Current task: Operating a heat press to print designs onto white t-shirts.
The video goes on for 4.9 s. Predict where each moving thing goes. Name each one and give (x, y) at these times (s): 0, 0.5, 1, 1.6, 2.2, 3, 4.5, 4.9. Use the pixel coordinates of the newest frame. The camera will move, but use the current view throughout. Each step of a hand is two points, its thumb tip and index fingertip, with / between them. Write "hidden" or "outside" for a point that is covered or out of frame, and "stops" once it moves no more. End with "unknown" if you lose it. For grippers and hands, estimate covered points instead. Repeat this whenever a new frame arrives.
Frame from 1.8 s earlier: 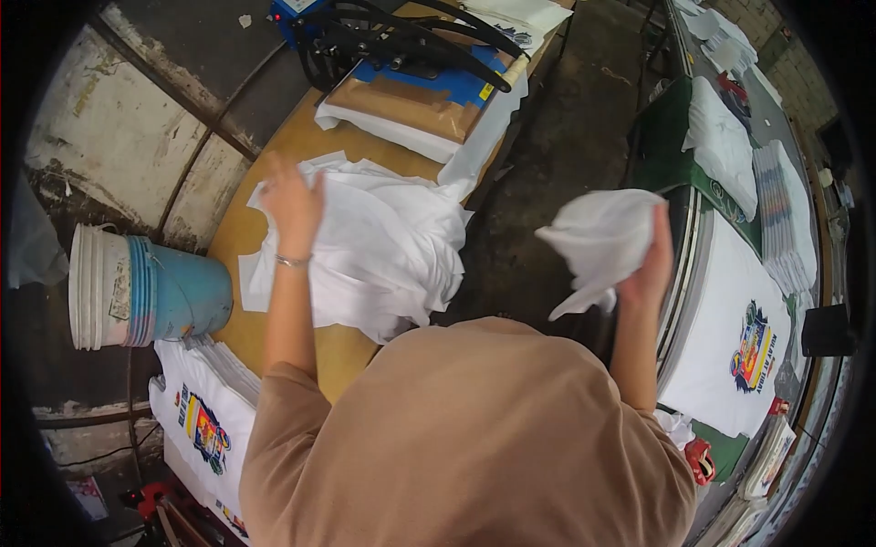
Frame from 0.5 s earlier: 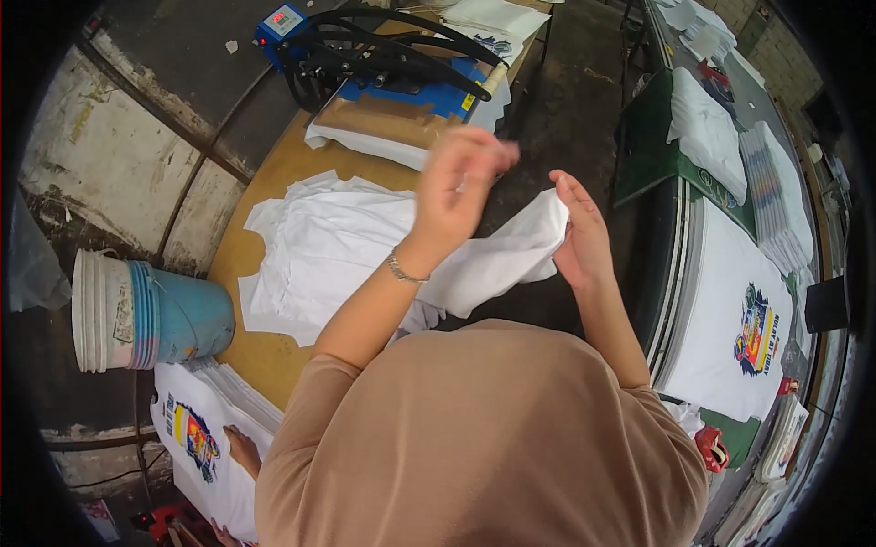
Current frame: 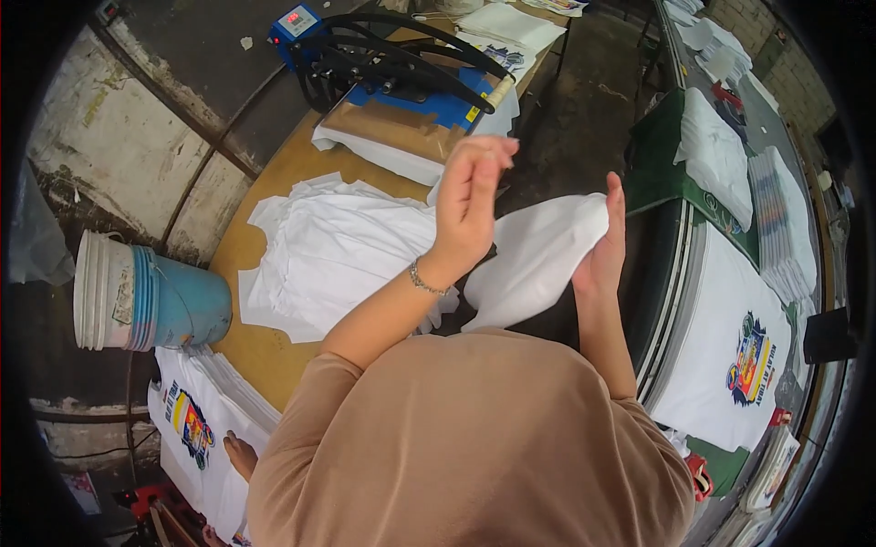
plain white t-shirt panel: (537, 260) (560, 258) (598, 254) (505, 212) (445, 247) (400, 227) (331, 277) (310, 334)
left hand: (524, 177)/(524, 185) (553, 203)/(551, 205) (456, 313)/(459, 299) (510, 289)/(510, 302) (456, 213)/(489, 201) (284, 239)/(294, 230) (129, 466)/(85, 431) (151, 508)/(111, 489)
right hand: (607, 194)/(595, 179) (620, 184)/(601, 166) (779, 209)/(785, 204) (566, 147)/(573, 118) (534, 251)/(524, 233) (554, 167)/(539, 166) outside outside

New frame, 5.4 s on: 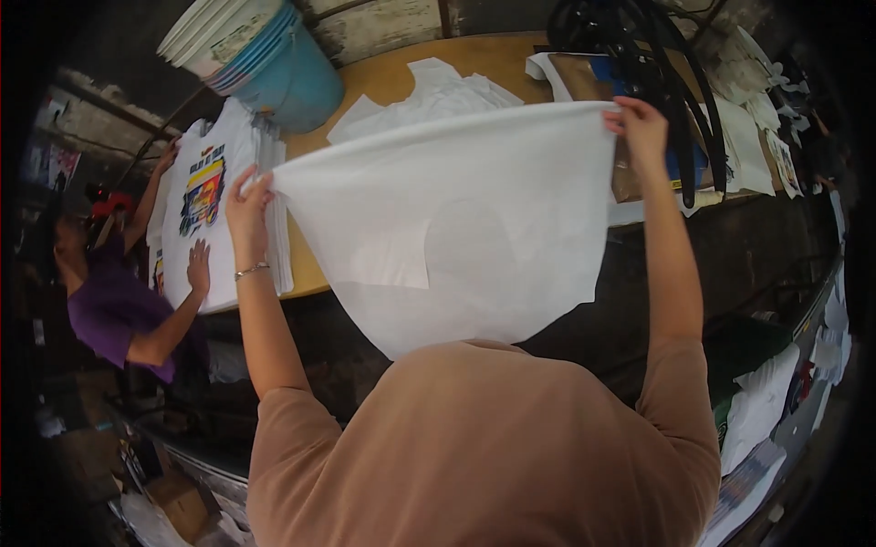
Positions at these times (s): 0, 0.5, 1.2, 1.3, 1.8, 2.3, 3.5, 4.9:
plain white t-shirt panel: (452, 226) (458, 201) stops
white t-shirt panel with colorful print: (550, 75) (550, 75) (550, 75) (550, 75) (550, 75) (550, 75) (550, 75) (677, 165)
blue heat press upper platen with handle: (650, 123) (650, 123) (653, 123) (656, 122) (656, 118) (686, 109) (689, 76) (689, 76)
transfer paper sheet: hidden hidden hidden hidden hidden hidden (720, 115) (764, 161)
left hand: (267, 178)/(256, 168) (390, 171)/(380, 162) (677, 214)/(673, 195) (675, 214)/(671, 196) (674, 210)/(670, 201) (717, 208)/(712, 194) (815, 162)/(817, 146) (550, 225)/(553, 223)
right hand: (623, 106)/(615, 99) (576, 167)/(576, 144) (680, 212)/(679, 205) (680, 212)/(678, 204) (687, 216)/(685, 212) (722, 208)/(722, 205) (740, 140)/(740, 136) (697, 193)/(677, 195)

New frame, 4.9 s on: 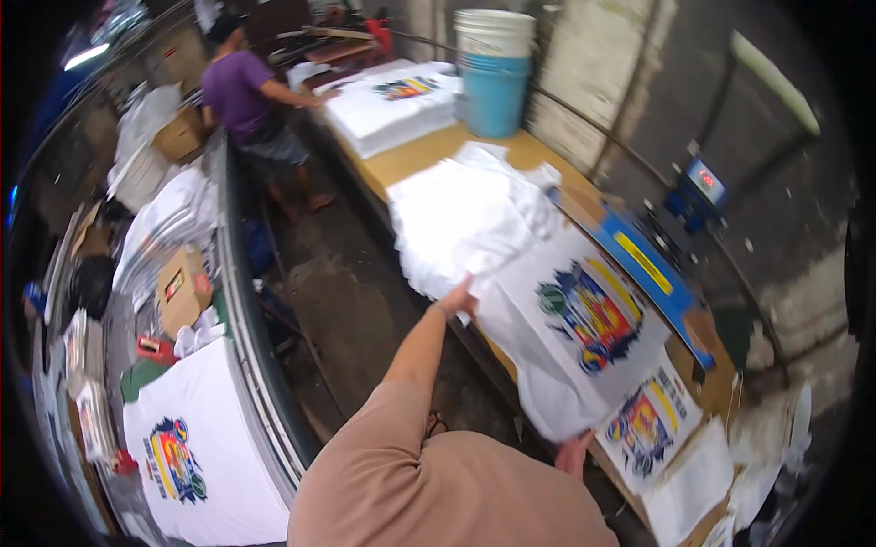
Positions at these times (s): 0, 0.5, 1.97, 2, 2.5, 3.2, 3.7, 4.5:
white t-shirt panel with colorful print: (575, 328) (485, 287) (150, 464) (143, 460) (87, 462) (174, 457) (174, 436) (188, 331)
left hand: (473, 289)/(479, 298) (408, 333)/(426, 346) unknown
right hand: (592, 428)/(579, 419) (449, 251)/(432, 251) (55, 326)/(61, 326) (52, 329)/(58, 330) (56, 315)/(60, 323) (202, 356)/(198, 352) (235, 340)/(224, 337) (523, 237)/(529, 237)

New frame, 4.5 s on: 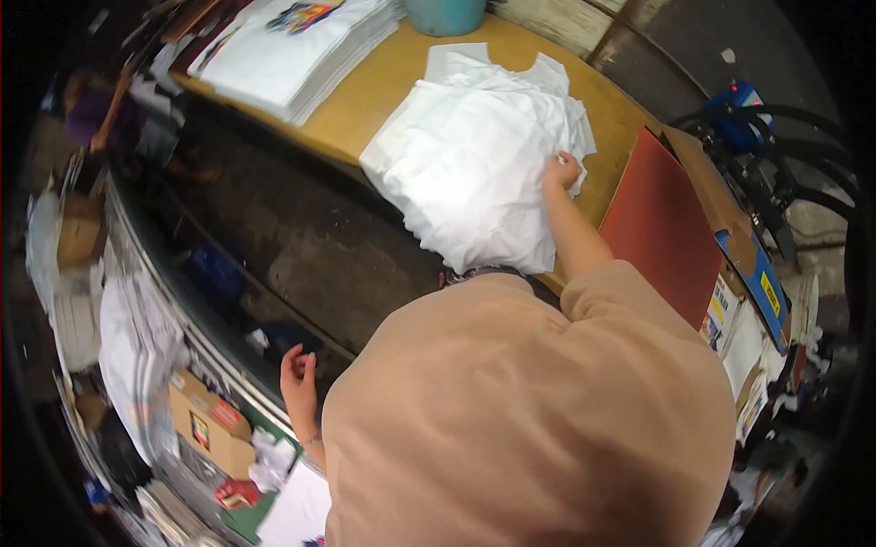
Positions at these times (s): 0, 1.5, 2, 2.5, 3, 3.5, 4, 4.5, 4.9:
plain white t-shirt panel: (465, 171) (570, 269) (633, 341) (613, 274) (630, 282) (628, 277) (606, 248) (611, 273) (610, 277)
left hand: (312, 357)/(301, 347) (478, 130)/(483, 116) (560, 224)/(561, 215) (566, 180)/(564, 174) (555, 244)/(563, 257) (595, 154)/(598, 161) (598, 94)/(602, 98) (587, 171)/(590, 174) (544, 216)/(545, 225)
right hand: (551, 159)/(557, 157) (663, 395)/(664, 395) (714, 400)/(715, 400) (706, 299)/(706, 301) (678, 359)/(660, 347) (734, 294)/(727, 288) (732, 233)/(728, 227) (708, 286)/(699, 276) (674, 334)/(665, 336)

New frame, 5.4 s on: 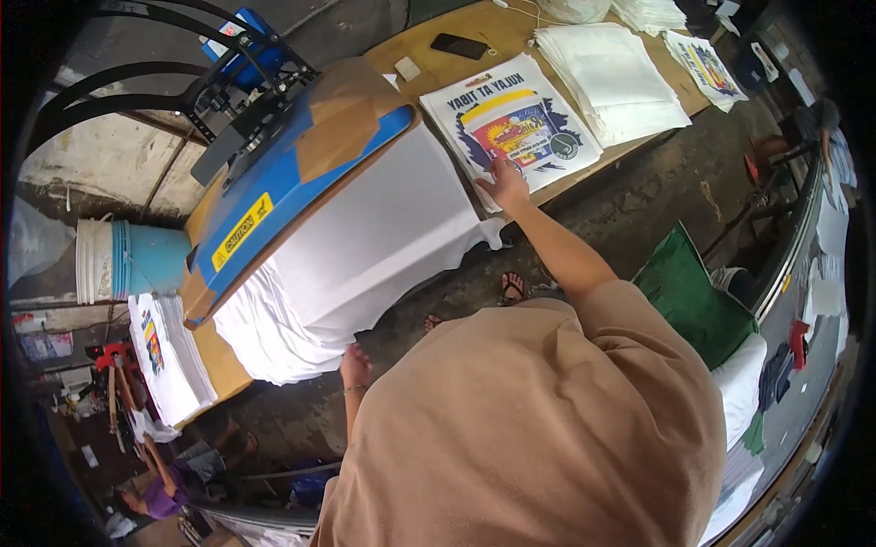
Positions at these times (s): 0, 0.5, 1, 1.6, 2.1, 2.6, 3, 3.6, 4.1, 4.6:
transfer paper sheet with colorful mirrored design: (513, 130) (535, 124) (492, 183) (397, 229) (382, 210) (335, 223) (337, 220) (350, 203) (356, 214) (364, 202)
left hand: (347, 342)/(355, 340) (499, 224)/(534, 242) (407, 217)/(405, 211) (349, 258)/(377, 271) (343, 239)/(322, 222) (332, 280)/(310, 275) (320, 263)/(303, 256) (324, 246)/(307, 236) (323, 279)/(311, 263) (283, 271)/(290, 268)
right hand: (480, 181)/(494, 171) (589, 146)/(585, 137) (574, 218)/(574, 217) (515, 227)/(516, 223) (499, 188)/(497, 178) (448, 193)/(444, 167) (422, 210)/(420, 184) (428, 206)/(428, 175) (441, 213)/(436, 180) (468, 149)/(466, 148)

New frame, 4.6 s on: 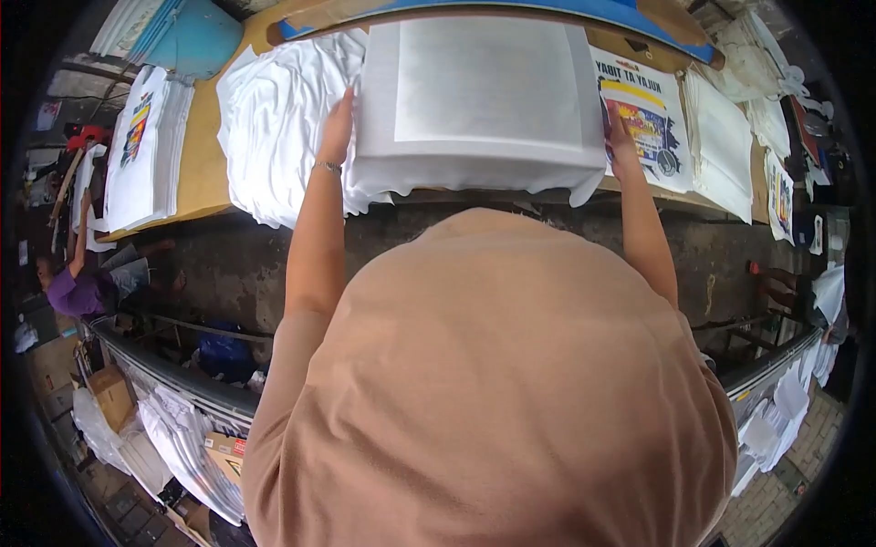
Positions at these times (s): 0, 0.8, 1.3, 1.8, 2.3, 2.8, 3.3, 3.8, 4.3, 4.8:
blue heat press upper platen with handle: (493, 8) (493, 8) (493, 8) (489, 27) (474, 58) (458, 50) stops
transfer paper sheet with colorful mirrored design: (486, 82) (489, 87) (481, 101) (481, 101) hidden hidden hidden hidden hidden hidden
plain white t-shirt panel: (285, 130) (285, 130) (285, 130) (285, 130) (285, 130) (285, 130) (284, 134) (268, 172) (187, 145) (183, 129)
left hand: (356, 93)/(359, 98) (393, 135)/(392, 113) (251, 46)/(241, 34) unknown
right hand: (609, 107)/(598, 105) (580, 147)/(579, 127) (770, 79)/(788, 62) (632, 15)/outside (495, 186)/(504, 176) (397, 166)/(400, 145) (337, 120)/(350, 123) (368, 122)/(364, 125) (354, 46)/(363, 26) outside

